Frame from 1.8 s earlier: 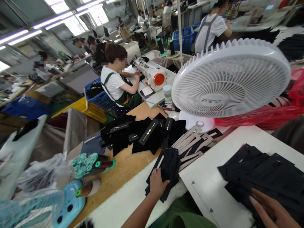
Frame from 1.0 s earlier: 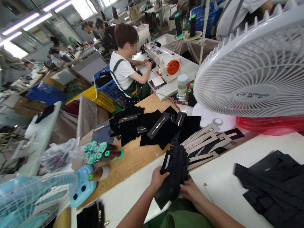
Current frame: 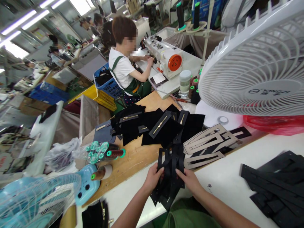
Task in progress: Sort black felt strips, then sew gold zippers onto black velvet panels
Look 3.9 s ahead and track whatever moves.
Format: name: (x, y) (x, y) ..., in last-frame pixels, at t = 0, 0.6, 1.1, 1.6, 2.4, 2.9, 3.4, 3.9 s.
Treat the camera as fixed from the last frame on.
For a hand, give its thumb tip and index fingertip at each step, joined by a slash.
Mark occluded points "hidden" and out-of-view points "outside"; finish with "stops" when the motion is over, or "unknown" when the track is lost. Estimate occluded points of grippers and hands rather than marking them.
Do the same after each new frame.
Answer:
stack of black felt strips: (170, 174) (172, 176) (175, 180) (185, 178) (176, 177) (172, 177) (166, 177) (167, 178)
small bunch of slotted black strips: hidden (159, 167) (149, 172) (168, 173) (157, 182) (153, 181) (153, 183) (126, 177)
left hand: (166, 167)/(164, 168) (163, 169)/(164, 170) (149, 165)/(152, 168) (165, 179)/(165, 176) (157, 177)/(159, 179) (154, 172)/(155, 174) (153, 174)/(154, 176) (128, 173)/(128, 170)
right hand: (177, 170)/(178, 176) (176, 175)/(175, 179) (181, 184)/(178, 172) (197, 183)/(193, 180) unknown

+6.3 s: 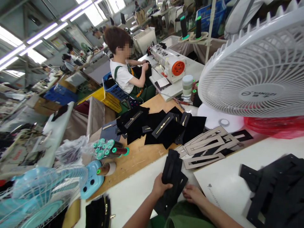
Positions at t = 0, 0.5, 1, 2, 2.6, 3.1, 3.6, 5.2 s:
stack of black felt strips: (171, 181) (171, 176) (170, 180) (195, 173) (201, 176) (202, 177) (204, 177) (216, 182)
left hand: (173, 185)/(168, 177) (171, 182)/(169, 173) (172, 184)/(169, 177) (192, 168)/(190, 156) (192, 180)/(193, 167) (194, 182)/(194, 168) (199, 183)/(195, 168) (200, 178)/(199, 168)

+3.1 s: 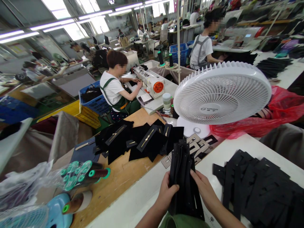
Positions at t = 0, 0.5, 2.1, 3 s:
stack of black felt strips: (184, 181) (185, 180) (195, 182) (246, 190)
bunch of beige slotted strips: hidden hidden (179, 172) (167, 167)
left hand: (178, 187)/(177, 174) (182, 187)/(178, 174) (183, 181)/(181, 173) (172, 174)/(175, 167)
right hand: (190, 168)/(184, 172) (192, 169)/(186, 173) (195, 174)/(192, 172) (253, 181)/(253, 177)

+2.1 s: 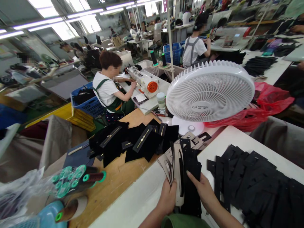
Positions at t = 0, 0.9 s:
stack of black felt strips: (189, 179) (237, 183)
bunch of beige slotted strips: (174, 170) (162, 165)
left hand: (177, 179)/(176, 170) (167, 172)/(169, 165)
right hand: (189, 170)/(186, 169) (242, 174)/(242, 169)

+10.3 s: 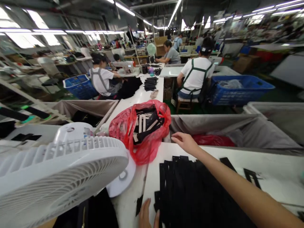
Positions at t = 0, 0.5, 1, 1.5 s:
large pile of black felt strips: (197, 193) (205, 206) (196, 201) (194, 198)
right hand: (174, 138)/(173, 137) (235, 190)/(257, 194) (202, 191)/(219, 188) (213, 193)/(222, 187)

